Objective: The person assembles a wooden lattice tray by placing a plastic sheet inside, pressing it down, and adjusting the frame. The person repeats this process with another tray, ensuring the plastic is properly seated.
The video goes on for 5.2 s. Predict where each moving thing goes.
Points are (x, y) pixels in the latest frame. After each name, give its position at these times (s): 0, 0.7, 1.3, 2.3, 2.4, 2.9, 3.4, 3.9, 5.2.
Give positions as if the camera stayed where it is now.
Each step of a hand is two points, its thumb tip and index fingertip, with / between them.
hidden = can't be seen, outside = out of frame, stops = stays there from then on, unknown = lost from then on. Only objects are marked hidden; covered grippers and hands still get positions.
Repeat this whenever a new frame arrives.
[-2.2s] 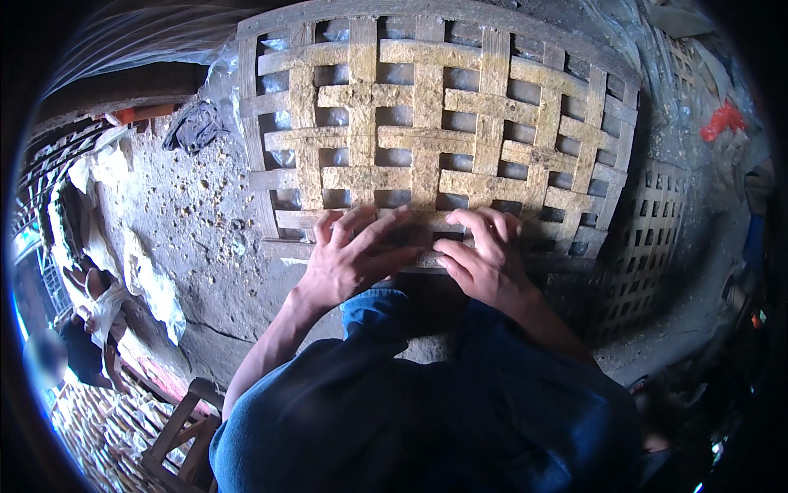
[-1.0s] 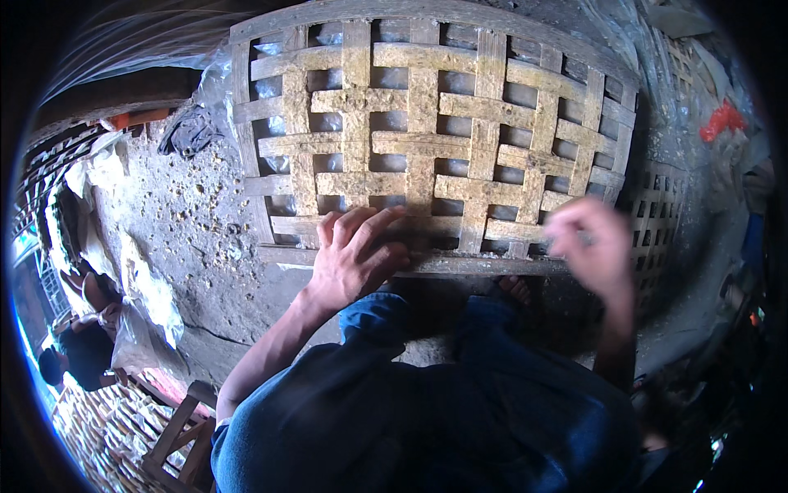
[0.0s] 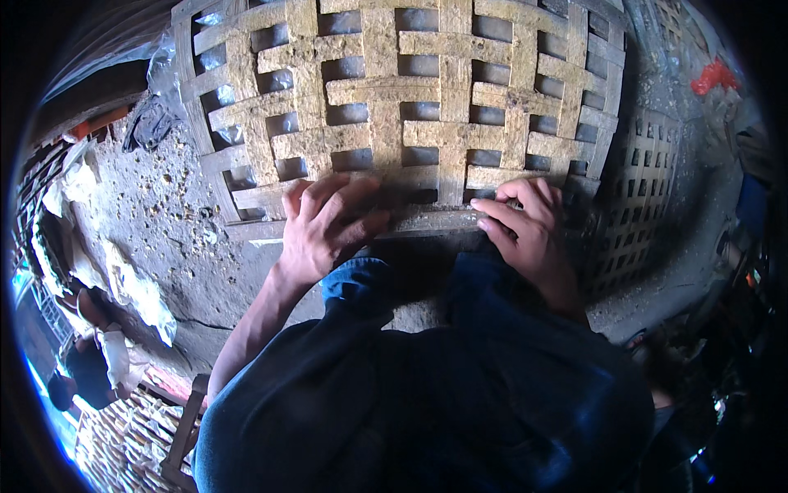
left hand: (369, 236)/(386, 216) (369, 235)/(387, 213) (368, 225)/(376, 208) (200, 271)/(163, 258) (262, 265)/(227, 231) (260, 264)/(232, 232) (354, 236)/(336, 186) (356, 226)/(340, 179) (384, 243)/(405, 199)
right hand: (485, 220)/(478, 205) (497, 212)/(488, 207) (515, 193)/(516, 193) (553, 153)/(576, 115) (523, 166)/(550, 120) (426, 187)/(435, 128) (504, 182)/(548, 135) (380, 210)/(381, 143) (501, 165)/(540, 114)

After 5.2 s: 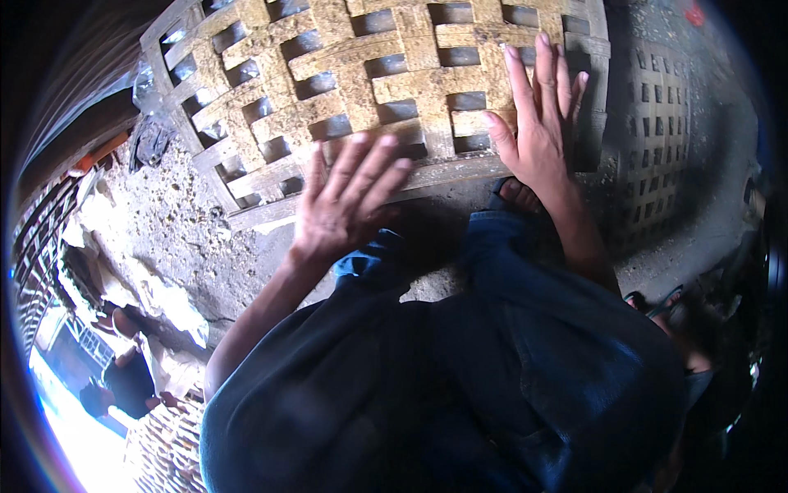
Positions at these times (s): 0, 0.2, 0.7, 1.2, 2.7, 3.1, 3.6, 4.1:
left hand: (389, 212)/(401, 162) (261, 221)/(229, 184) (467, 149)/(477, 90) (355, 154)/(307, 98) (348, 49)/outside (179, 94)/(133, 85) (336, 71)/(302, 19) (316, 78)/(285, 29)
right hand: (491, 109)/(520, 48) (505, 104)/(534, 46) (505, 101)/(534, 45) (497, 105)/(518, 45) (455, 99)/(470, 37) (428, 103)/(447, 31) (602, 16)/outside (624, 35)/(648, 22)

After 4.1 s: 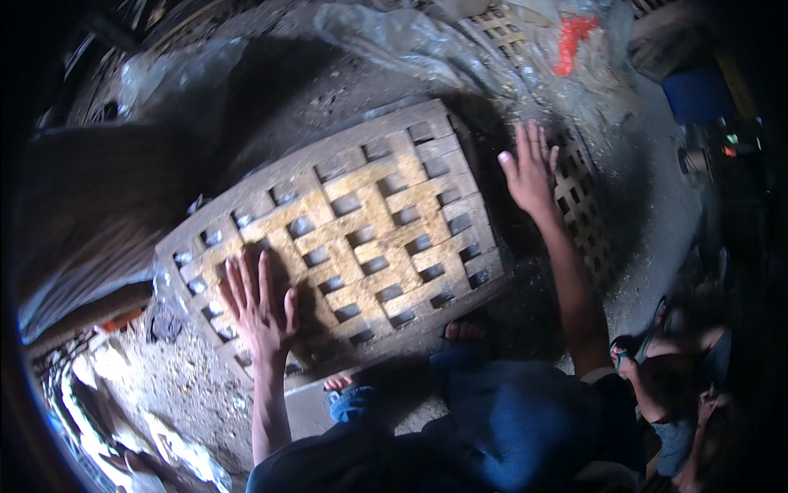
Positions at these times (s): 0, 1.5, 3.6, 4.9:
translucent plastic sheet: (608, 76) (609, 79) (568, 41) (332, 276)
left hand: (289, 290)/(259, 255) (282, 299)/(251, 265) outside (317, 322)/(291, 288)
right hand: (501, 156)/(518, 126) (628, 55)/(635, 53) (716, 102)/(727, 79) (393, 288)/(380, 240)

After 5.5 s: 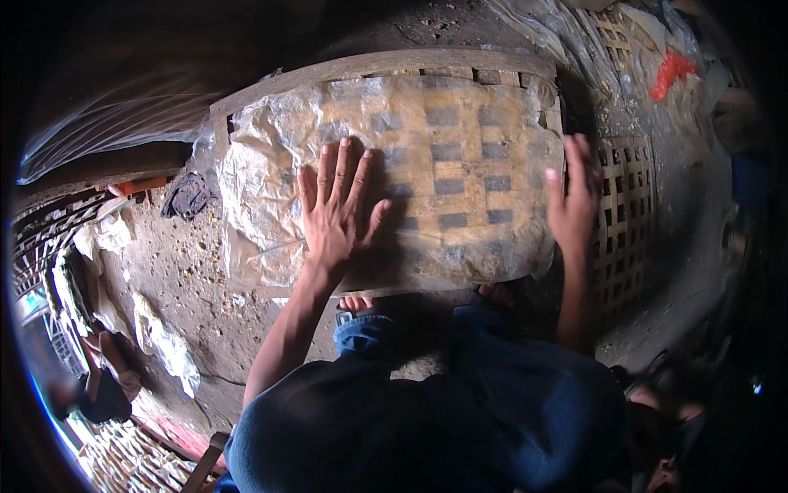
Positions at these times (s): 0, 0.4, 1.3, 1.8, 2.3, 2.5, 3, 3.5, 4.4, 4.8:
left hand: (384, 201)/(363, 150) (294, 193)/(267, 156) (257, 117)/(252, 95) (252, 121)/(252, 107) (249, 111)/(247, 103) (247, 108)/(244, 98) (223, 219)/(203, 217) (238, 257)/(235, 272) (228, 248)/(201, 236) (364, 209)/(347, 159)
right hand: (555, 168)/(573, 139) (544, 157)/(559, 124) (562, 131)/(567, 129) (537, 93)/(550, 87) (537, 87)/(540, 77) (545, 74)/(548, 67) (570, 195)/(579, 185) (562, 227)/(572, 227) (552, 218)/(578, 193) (445, 203)/(463, 152)

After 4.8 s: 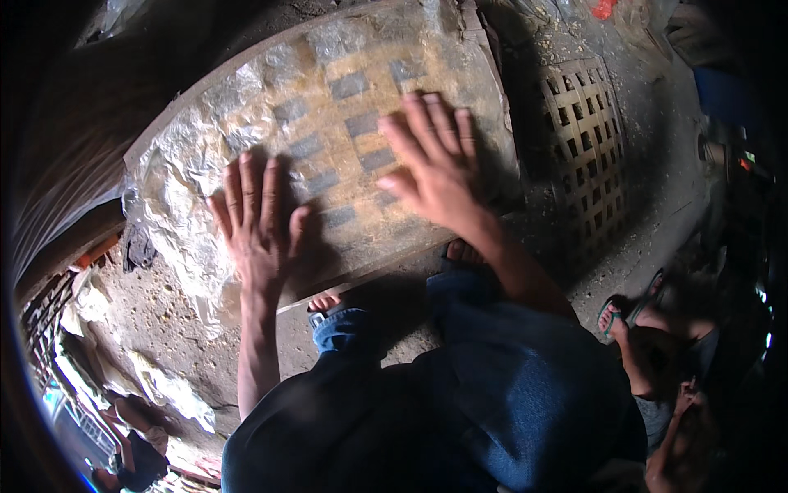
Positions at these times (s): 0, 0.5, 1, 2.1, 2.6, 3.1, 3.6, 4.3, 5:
woven bamboo lattice tray: (587, 150) (587, 150) (617, 113) (661, 155) (665, 154) (721, 151) (385, 97) (308, 149) (298, 167)
left hand: (301, 206)/(269, 161) (205, 217)/(172, 188) (187, 222)/(161, 197) (178, 230)/(157, 213) (178, 242)/(157, 228) (151, 250)/(123, 241) (122, 286)/(143, 234) (220, 305)/(219, 296) (199, 305)/(184, 301)
right hand: (384, 176)/(390, 116) (551, 187)/(570, 174) (604, 193)/(614, 185) (691, 162)/(707, 171) (691, 157)/(695, 160) unknown

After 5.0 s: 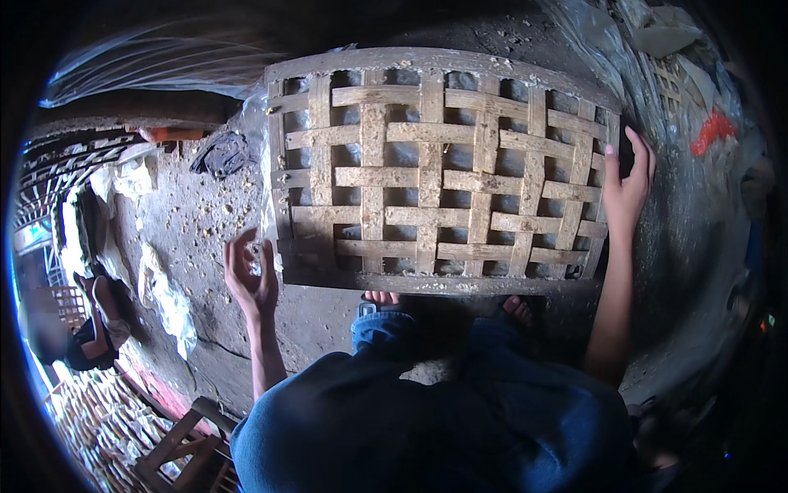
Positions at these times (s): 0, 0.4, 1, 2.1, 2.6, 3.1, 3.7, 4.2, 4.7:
left hand: (267, 240)/(253, 228) (385, 75)/(452, 83) (387, 70)/(434, 72) (311, 53)/(307, 42) (200, 217)/(193, 216) (324, 95)/(315, 57) (300, 95)/(274, 59) (389, 113)/(385, 54) (262, 120)/(242, 93)
right hand: (611, 146)/(629, 129) (594, 159)/(615, 144) (593, 161)/(611, 146) (595, 162)/(611, 148) (599, 156)/(619, 140) (464, 114)/(482, 62) (587, 103)/(611, 75) (459, 114)/(473, 61) (646, 159)/(667, 152)

